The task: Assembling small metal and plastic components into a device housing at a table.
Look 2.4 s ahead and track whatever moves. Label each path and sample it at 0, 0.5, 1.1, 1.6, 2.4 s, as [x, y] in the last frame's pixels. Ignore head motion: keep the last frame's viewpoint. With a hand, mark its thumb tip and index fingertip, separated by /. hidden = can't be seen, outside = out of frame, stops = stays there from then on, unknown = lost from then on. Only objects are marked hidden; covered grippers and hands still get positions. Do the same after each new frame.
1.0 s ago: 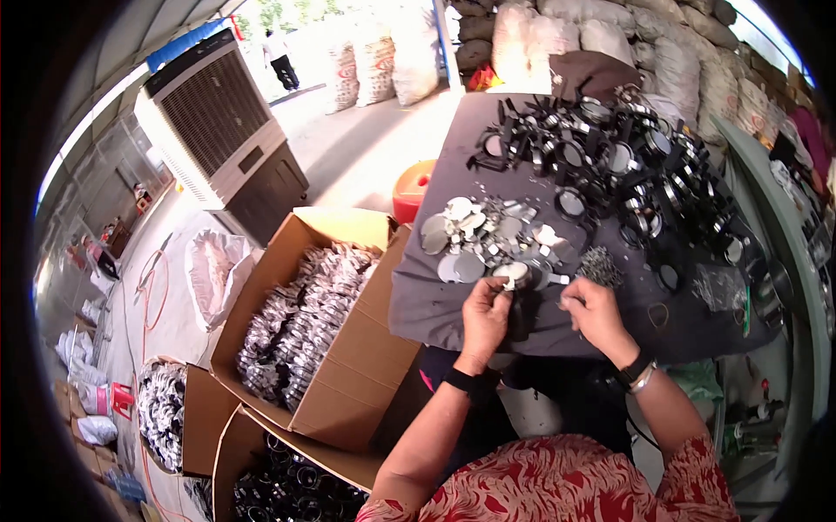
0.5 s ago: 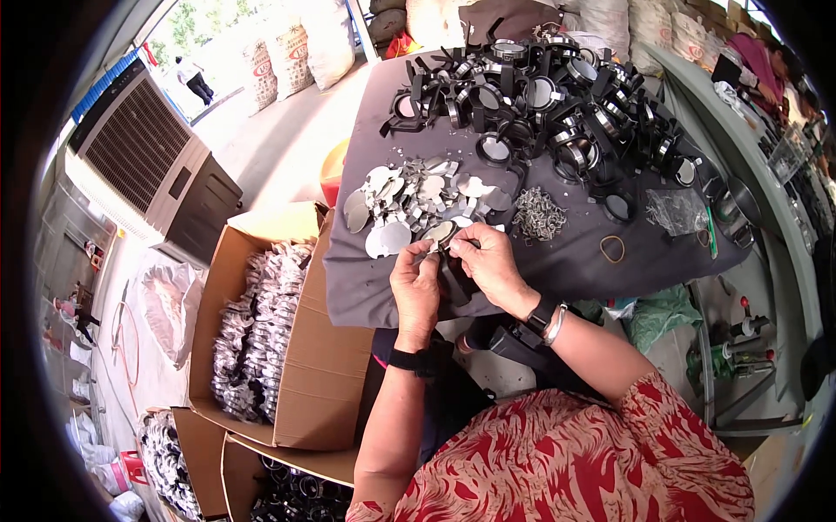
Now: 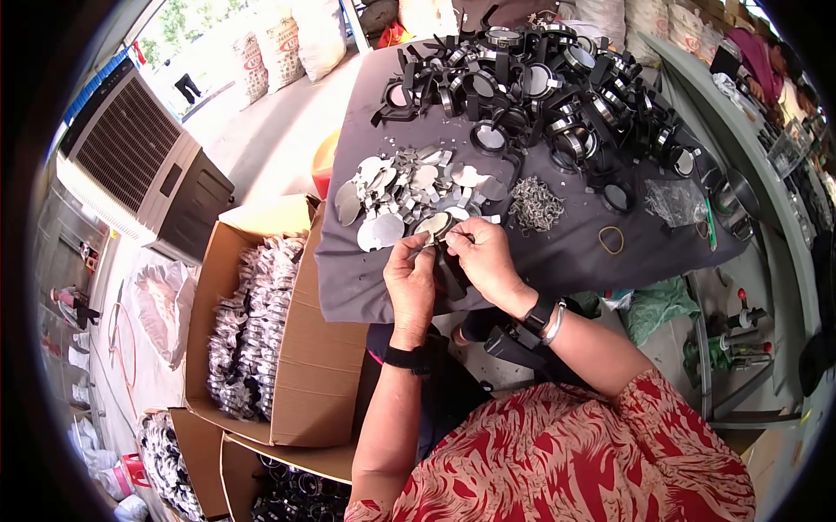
black plastic housing with round metal lid: [436, 232] [434, 234] [433, 233] [420, 242] [430, 232]
right hand: [448, 234]/[446, 238] [445, 236]/[445, 244] [441, 240]/[444, 249] [435, 251]/[444, 245] [483, 235]/[477, 230]

